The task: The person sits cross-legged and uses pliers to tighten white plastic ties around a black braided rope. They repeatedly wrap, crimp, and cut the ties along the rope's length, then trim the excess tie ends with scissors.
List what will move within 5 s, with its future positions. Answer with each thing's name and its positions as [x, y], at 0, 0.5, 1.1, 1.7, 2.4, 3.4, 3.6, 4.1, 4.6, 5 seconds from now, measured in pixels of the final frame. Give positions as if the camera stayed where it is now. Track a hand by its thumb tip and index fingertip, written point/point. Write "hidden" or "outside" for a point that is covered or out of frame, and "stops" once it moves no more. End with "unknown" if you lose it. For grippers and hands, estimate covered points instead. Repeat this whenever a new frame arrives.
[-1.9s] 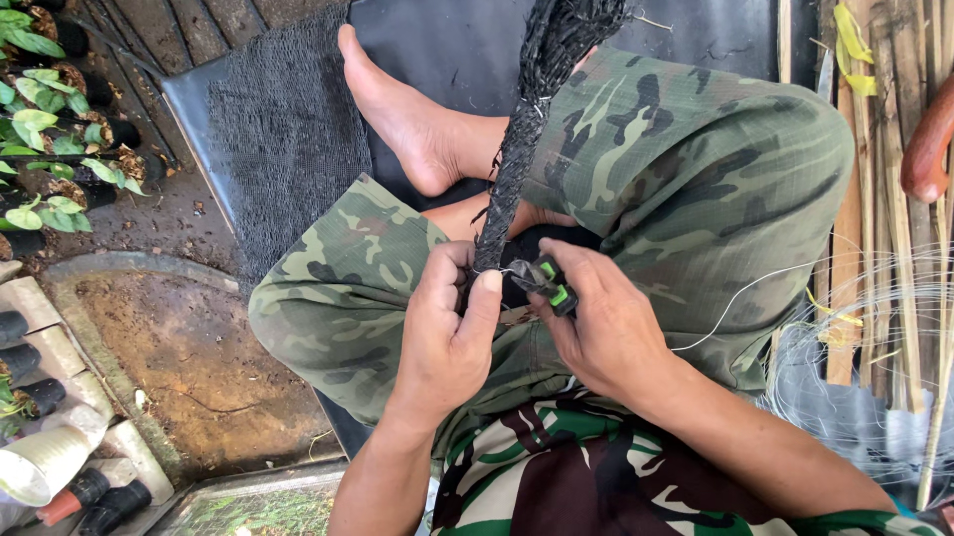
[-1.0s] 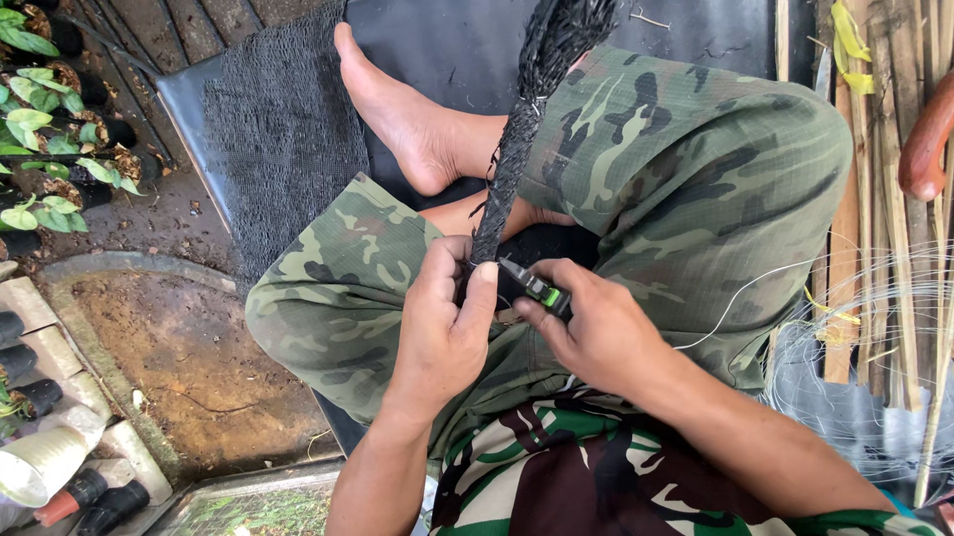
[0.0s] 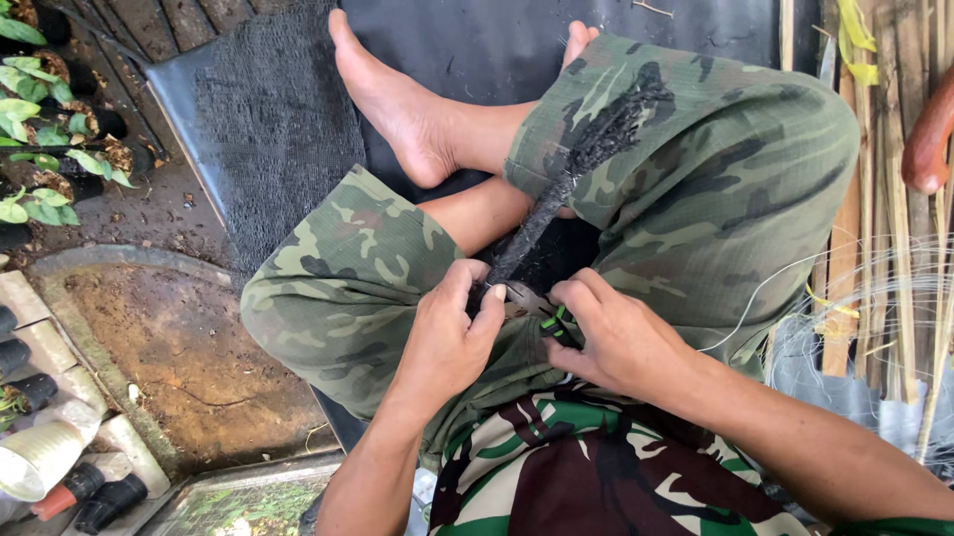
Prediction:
black mesh-wrapped rope stick: [502, 268] [497, 278] [494, 272] [495, 276] [502, 281] [501, 266] [503, 268] [499, 265] [467, 273] [407, 253]
green and black pliers: [552, 319] [558, 310] [544, 323] [555, 336] [559, 330] [551, 337] [552, 334] [547, 320] [511, 311] [553, 258]
left hand: [499, 288]/[484, 277] [491, 296]/[484, 293] [490, 294]/[492, 293] [487, 296]/[487, 293] [492, 308]/[493, 304] [494, 288]/[498, 287] [494, 288]/[498, 288] [487, 288]/[489, 285] [457, 296]/[456, 285] [403, 275]/[409, 269]
right hand: [547, 344]/[555, 291] [566, 336]/[546, 289] [546, 358]/[529, 318] [557, 384]/[535, 328] [579, 362]/[566, 317] [555, 386]/[543, 339] [553, 381]/[534, 331] [558, 342]/[547, 354] [522, 342]/[512, 333] [520, 284]/[500, 276]

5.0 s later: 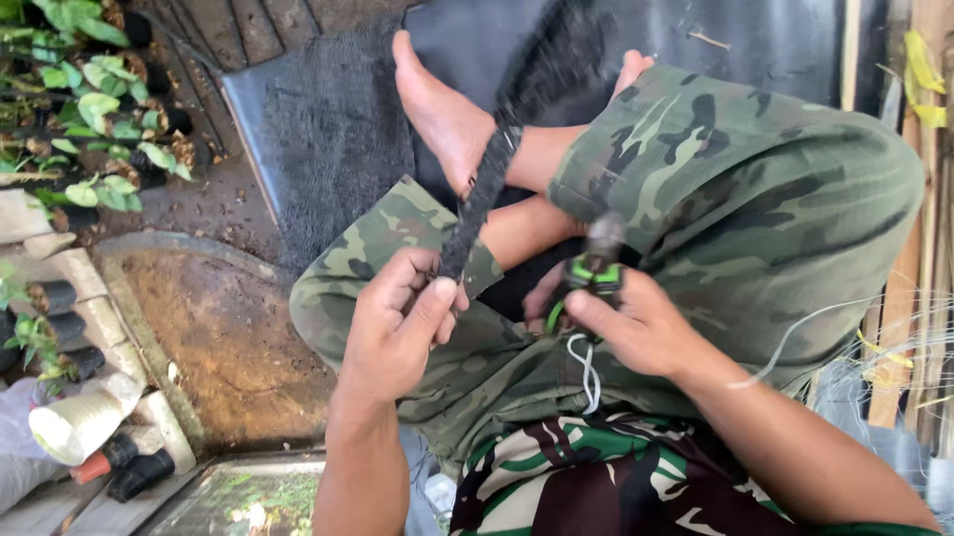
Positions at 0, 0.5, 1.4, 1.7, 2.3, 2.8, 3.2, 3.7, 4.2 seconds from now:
black mesh-wrapped rope stick: [452, 261] [466, 253] [474, 249] [474, 250] [481, 253] [492, 268] stops
green and black pliers: [592, 278] [548, 276] [542, 271] [540, 274] [537, 283] [537, 296] stops
left hand: [446, 281]/[452, 276] [463, 267]/[479, 264] [469, 263]/[477, 263] [467, 268]/[478, 265] [471, 268]/[490, 264] [480, 296]/[492, 284] [484, 299]/[496, 284] stops
right hand: [557, 301]/[537, 291] [557, 298]/[553, 239] [534, 288]/[549, 232] [531, 293]/[545, 234] [526, 299]/[536, 239] [520, 314]/[530, 254] [514, 312]/[523, 260] [513, 314]/[525, 270] [512, 314]/[522, 276]

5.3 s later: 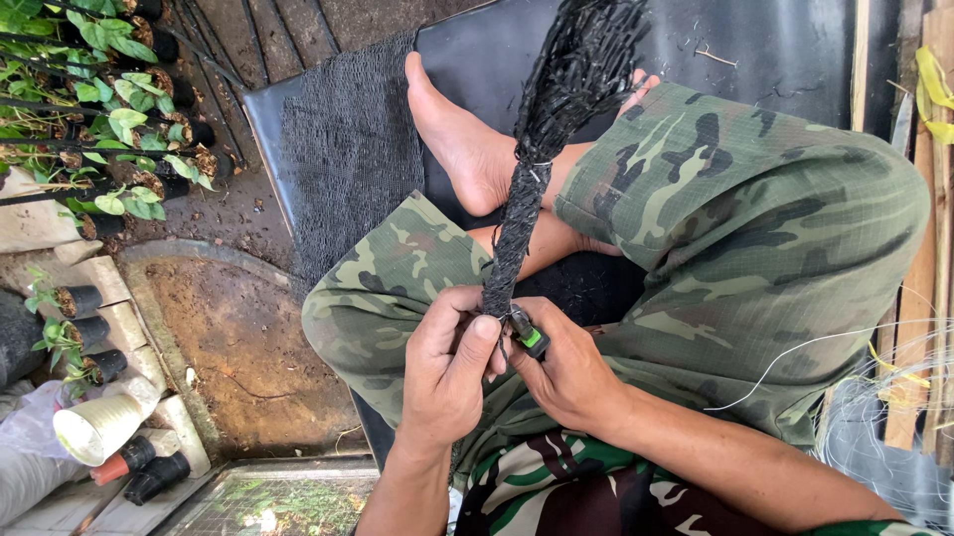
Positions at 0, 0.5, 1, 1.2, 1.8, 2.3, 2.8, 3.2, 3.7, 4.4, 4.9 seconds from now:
black mesh-wrapped rope stick: [498, 295] [499, 295] [490, 294] [496, 296] [495, 299] [504, 304] [509, 305] [499, 296] [454, 290] [457, 299] [454, 301]
green and black pliers: [526, 332] [529, 333] [531, 334] [545, 340] [548, 347] [556, 335] [566, 347] [556, 340] [586, 330] [575, 338] [579, 329]
left hand: [488, 319]/[502, 305] [488, 319]/[503, 304] [483, 318]/[493, 301] [489, 318]/[491, 306] [488, 317]/[485, 311] [495, 322]/[492, 317] [499, 326]/[500, 319] [490, 315]/[494, 309] [453, 303]/[466, 291] [472, 317]/[471, 309] [457, 318]/[458, 282]
right hand: [505, 344]/[505, 312] [505, 344]/[504, 307] [510, 347]/[516, 320] [521, 371]/[535, 351] [546, 377]/[542, 327] [571, 363]/[549, 309] [562, 384]/[561, 346] [563, 368]/[545, 319] [585, 354]/[572, 333] [570, 368]/[557, 339] [574, 359]/[559, 310]

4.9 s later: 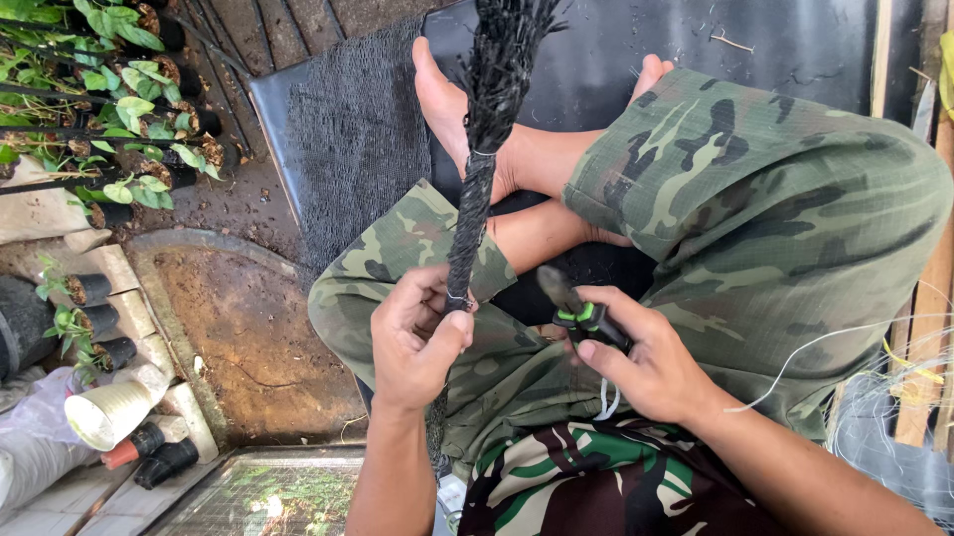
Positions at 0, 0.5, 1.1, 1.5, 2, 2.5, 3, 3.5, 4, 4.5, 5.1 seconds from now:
black mesh-wrapped rope stick: [458, 290] [487, 286] [516, 289] [500, 287] [509, 286] [501, 289] [499, 292] [493, 296] [497, 293] [512, 294] [487, 249]
green and black pliers: [584, 319] [560, 310] [555, 300] [562, 287] [557, 290] [559, 290] [603, 318] [598, 290] [588, 314] [565, 318] [528, 222]
left hand: [460, 308]/[461, 271] [498, 300]/[486, 261] [516, 314]/[522, 274] [496, 298]/[512, 259] [499, 306]/[515, 258] [482, 303]/[501, 254] [482, 302]/[501, 253] [478, 301]/[505, 272] [478, 297]/[514, 277] [495, 304]/[524, 282] [492, 261]/[497, 223]
right hand: [579, 349]/[564, 299] [559, 331]/[569, 283] [540, 321]/[563, 273] [547, 314]/[555, 265] [548, 315]/[569, 260] [546, 319]/[565, 272] [563, 322]/[586, 278] [572, 313]/[590, 260] [572, 342]/[588, 287] [558, 332]/[577, 282] [530, 249]/[540, 196]

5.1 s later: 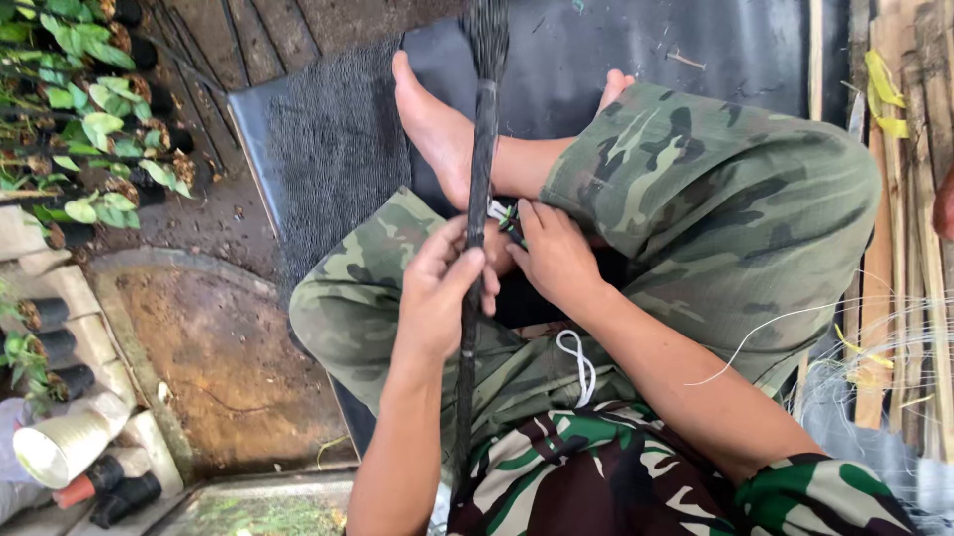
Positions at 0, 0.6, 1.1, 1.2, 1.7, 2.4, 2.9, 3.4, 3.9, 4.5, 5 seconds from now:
black mesh-wrapped rope stick: [474, 243] [471, 187] [397, 202] [386, 206] [401, 187] [409, 200] [383, 179] [404, 187] [396, 195] [437, 203] [623, 147]
green and black pliers: [510, 222] [528, 213] stops
left hand: [479, 252]/[483, 219] [451, 99]/[480, 83] [256, 74]/[335, 97] [242, 97]/[324, 104] [390, 155]/[432, 209] [382, 162]/[417, 208] [371, 157]/[408, 203] [402, 163]/[432, 213] [400, 180]/[433, 220] [469, 217]/[470, 262] [566, 291]/[561, 296]
right hand: [511, 250]/[520, 199] [481, 246]/[459, 254] [470, 292]/[478, 316] [483, 306]/[492, 331] [492, 307]/[509, 315] [492, 300]/[525, 297] [487, 313]/[505, 325] [486, 296]/[502, 302] [490, 308]/[515, 308] [510, 262]/[500, 236] [595, 143]/[590, 193]

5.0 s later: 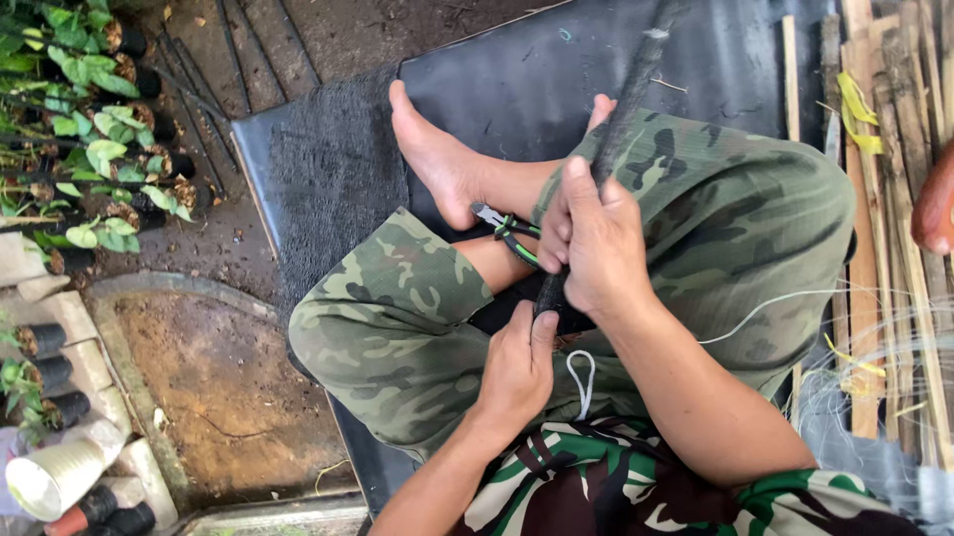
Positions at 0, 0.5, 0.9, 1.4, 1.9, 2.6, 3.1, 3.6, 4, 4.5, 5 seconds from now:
black mesh-wrapped rope stick: [601, 171] [638, 185] [633, 180] [593, 186] [587, 205] [562, 218] [491, 217] [537, 249] [602, 261] [611, 269] [603, 264]
coil of thin white wire: [872, 372] [872, 372] [872, 372] [872, 372] [872, 372] [872, 372] [872, 372] [920, 419] [931, 415] [923, 402] [929, 397]
left hand: [552, 308]/[548, 313] [558, 314]/[545, 316] [560, 321]/[541, 324] [553, 322]/[545, 324] [546, 318]/[556, 303] [536, 281]/[532, 255] [487, 244]/[486, 219] [523, 274]/[532, 250] [566, 303]/[572, 281] [578, 311]/[583, 281] [572, 300]/[579, 267]
right hand: [574, 169]/[571, 215] [605, 175]/[594, 237] [602, 175]/[596, 236] [564, 189]/[579, 244] [556, 204]/[557, 254] [542, 227]/[513, 219] [630, 527]/[614, 511] [685, 350]/[681, 321] [613, 275]/[603, 273] [610, 286]/[595, 276] [590, 301]/[627, 282]

